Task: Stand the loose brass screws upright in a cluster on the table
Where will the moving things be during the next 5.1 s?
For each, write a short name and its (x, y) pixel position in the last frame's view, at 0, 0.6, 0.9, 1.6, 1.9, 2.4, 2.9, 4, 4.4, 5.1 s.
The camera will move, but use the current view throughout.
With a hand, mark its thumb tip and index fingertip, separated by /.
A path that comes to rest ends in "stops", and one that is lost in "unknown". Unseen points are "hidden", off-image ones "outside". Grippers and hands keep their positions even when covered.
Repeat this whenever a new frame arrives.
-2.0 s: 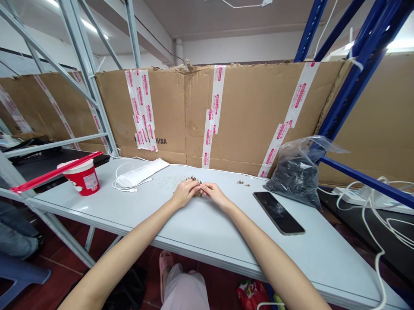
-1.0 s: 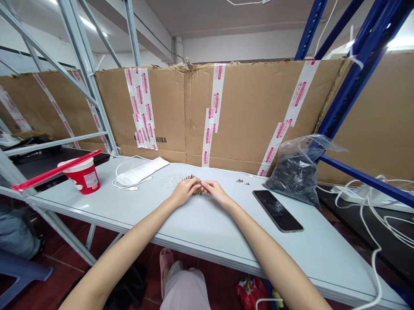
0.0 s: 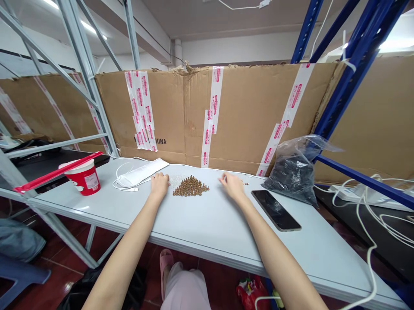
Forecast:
small brass screw: hidden (200, 193) (200, 191) (199, 184) stops
left hand: (169, 182)/(168, 181) (165, 181)/(168, 182) (164, 182)/(169, 182) (198, 186)/(200, 177) (198, 184)/(199, 179) (201, 188)/(200, 185) stops
right hand: (220, 179)/(222, 180) (201, 194)/(201, 193) (201, 193)/(201, 192) (199, 186)/(201, 187) (200, 187)/(202, 188) (199, 187)/(202, 187) (200, 184)/(203, 186) (200, 183)/(200, 190) stops

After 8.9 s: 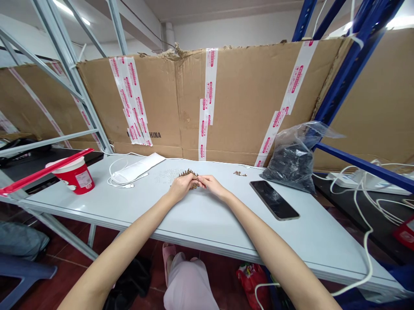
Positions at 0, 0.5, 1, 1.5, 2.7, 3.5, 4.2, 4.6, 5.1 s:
small brass screw: hidden hidden hidden hidden (195, 184) (194, 185) (198, 176) (200, 173) (194, 178)
left hand: (196, 181)/(196, 181) (196, 181)/(196, 180) (196, 181)/(196, 180) (196, 179)/(195, 172) (170, 176)/(169, 173) (171, 178)/(171, 179) (169, 177)/(170, 179) (171, 173)/(170, 176) (192, 176)/(193, 177)
right hand: (198, 176)/(202, 186) (198, 175)/(202, 187) (199, 173)/(201, 185) (206, 171)/(205, 175) (196, 186)/(197, 184) (195, 186)/(196, 186) (200, 177)/(199, 177) (203, 172)/(202, 172) (195, 180)/(196, 180)

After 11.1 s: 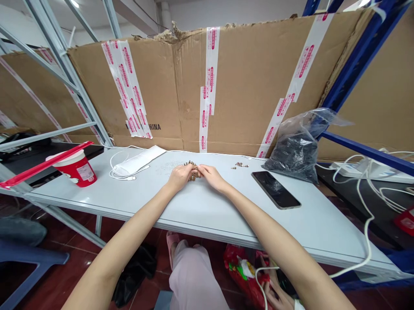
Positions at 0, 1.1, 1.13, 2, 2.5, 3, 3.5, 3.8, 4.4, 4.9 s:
left hand: (194, 170)/(194, 170) (196, 172)/(196, 171) (196, 172)/(196, 170) (199, 172)/(198, 170) (197, 172)/(196, 169) (198, 172)/(196, 171) (188, 163)/(184, 154) (161, 155)/(157, 148) (160, 159)/(164, 153) (163, 160)/(166, 157)
right hand: (199, 166)/(201, 176) (199, 168)/(201, 177) (199, 168)/(201, 177) (201, 168)/(200, 175) (201, 168)/(200, 175) (200, 169)/(201, 178) (217, 166)/(217, 166) (222, 169)/(220, 170) (262, 188)/(279, 177) (263, 187)/(276, 181)

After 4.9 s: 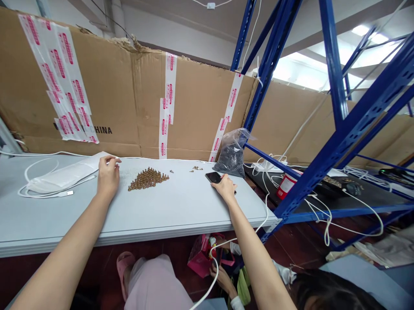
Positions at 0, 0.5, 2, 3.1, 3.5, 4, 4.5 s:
left hand: (119, 166)/(123, 163) (121, 167)/(125, 164) (127, 165)/(128, 164) (123, 174)/(122, 173) (120, 180)/(117, 176) (116, 183)/(115, 182) (117, 180)/(115, 179)
right hand: (213, 184)/(222, 178) (215, 174)/(213, 173) (222, 174)/(220, 173) (165, 169)/(161, 169) (176, 175)/(174, 174) (172, 176)/(170, 175) (190, 169)/(190, 168)

